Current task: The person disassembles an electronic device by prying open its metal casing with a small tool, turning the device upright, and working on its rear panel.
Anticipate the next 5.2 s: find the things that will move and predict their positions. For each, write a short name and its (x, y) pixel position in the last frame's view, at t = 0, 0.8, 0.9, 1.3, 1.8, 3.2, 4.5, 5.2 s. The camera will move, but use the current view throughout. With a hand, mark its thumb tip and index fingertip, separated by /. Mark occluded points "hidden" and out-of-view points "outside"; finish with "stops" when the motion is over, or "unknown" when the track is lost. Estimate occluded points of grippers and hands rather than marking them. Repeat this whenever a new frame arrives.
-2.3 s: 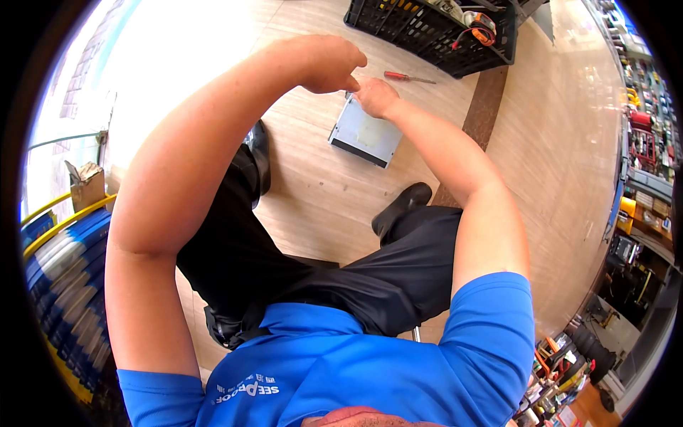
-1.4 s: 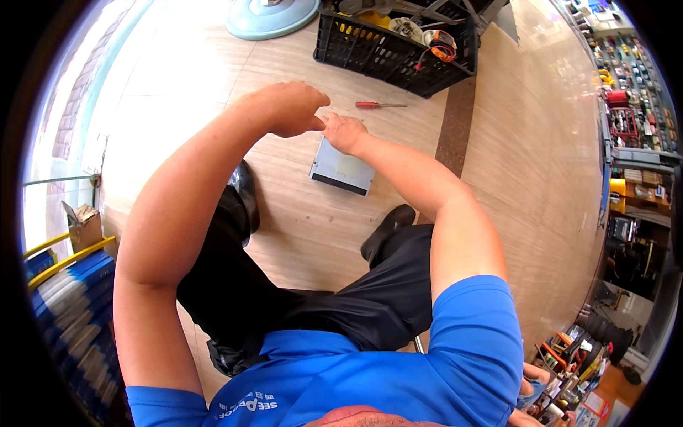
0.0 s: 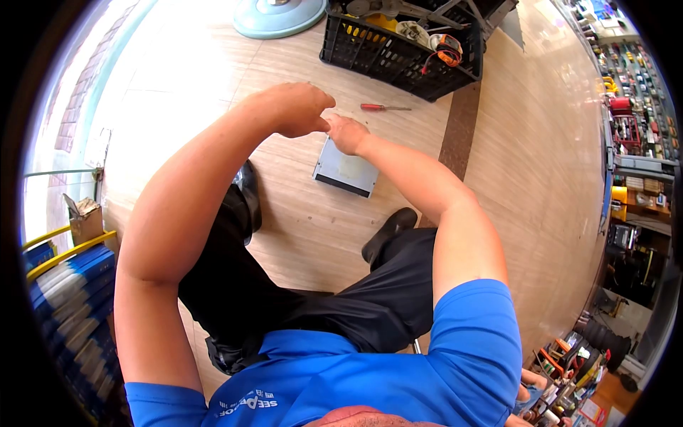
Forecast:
left hand: (321, 127)/(324, 106) (322, 128)/(325, 106) (321, 128)/(325, 105) (322, 129)/(326, 106) (322, 127)/(325, 107) (329, 138)/(317, 125) (333, 137)/(328, 125) (333, 138)/(322, 125)

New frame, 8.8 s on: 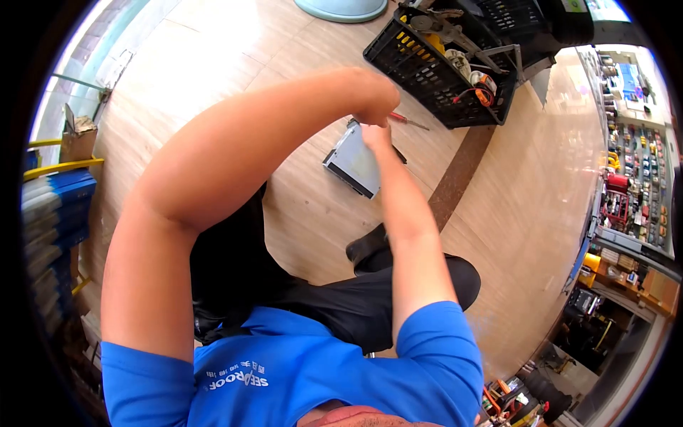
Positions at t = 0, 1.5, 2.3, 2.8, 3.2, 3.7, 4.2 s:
right hand: (363, 118)/(364, 117) (352, 127)/(352, 126) stops

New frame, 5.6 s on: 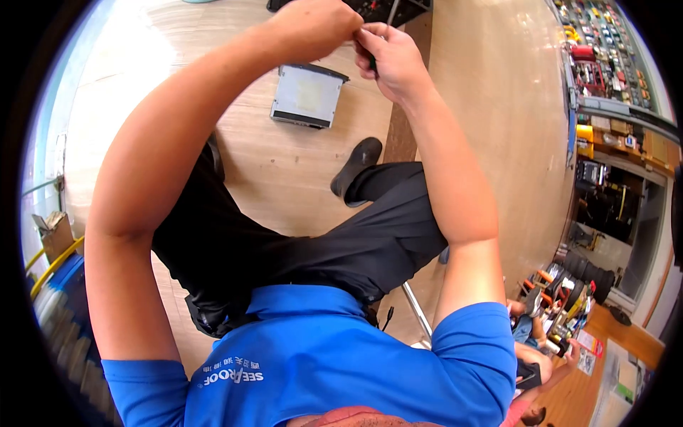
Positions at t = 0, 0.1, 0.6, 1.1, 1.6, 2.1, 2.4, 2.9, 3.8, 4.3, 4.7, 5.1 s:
silver metal car stereo with black faceplate: (307, 95) (307, 95) (307, 95) (307, 95) (307, 95) (307, 95) (307, 95) (307, 95) (307, 92) (308, 96) (311, 83) (313, 81)
small green-handled screwdriver: (378, 51) (382, 41) (377, 35) (364, 31) (381, 94) (365, 77) (370, 90) (342, 147) (341, 122) (357, 97) (355, 90) (378, 88)
left hand: (340, 40)/(335, 41) (341, 40)/(336, 43) (339, 36)/(332, 40) (334, 38)/(327, 32) (332, 37)/(327, 27) (302, 40)/(305, 29) (307, 37)/(314, 22) (333, 58)/(330, 43) (289, 105)/(280, 106) (292, 87)/(286, 75) (294, 85)/(280, 62) (303, 56)/(286, 40)
right hand: (358, 28)/(354, 35) (357, 29)/(355, 36) (350, 28)/(344, 35) (338, 33)/(338, 39) (373, 94)/(374, 97) (361, 78)/(362, 78) (364, 89)/(365, 89) (338, 150)/(339, 152) (334, 127)/(337, 117) (347, 103)/(342, 99) (344, 95)/(343, 79) (378, 98)/(378, 89)

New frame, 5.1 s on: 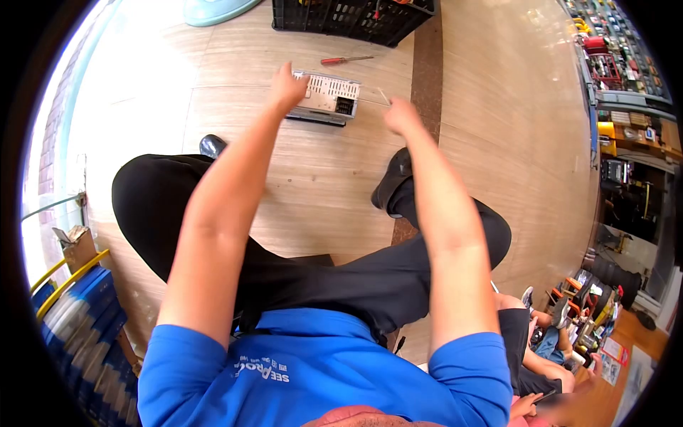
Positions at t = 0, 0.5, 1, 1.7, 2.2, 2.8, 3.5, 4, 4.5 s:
small green-handled screwdriver: (388, 101) (393, 72) (404, 81) (372, 81) (360, 75) (356, 69) stops
left hand: (307, 75)/(289, 60) (309, 56)/(312, 38) (315, 94)/(341, 61) (303, 122)/(330, 89) (313, 124)/(329, 84) stops
right hand: (389, 112)/(389, 103) (405, 84)/(390, 75) (407, 84)/(404, 79) (371, 84)/(372, 78) (360, 74)/(362, 70) (356, 65)/(362, 65) (352, 66)/(358, 67) stops

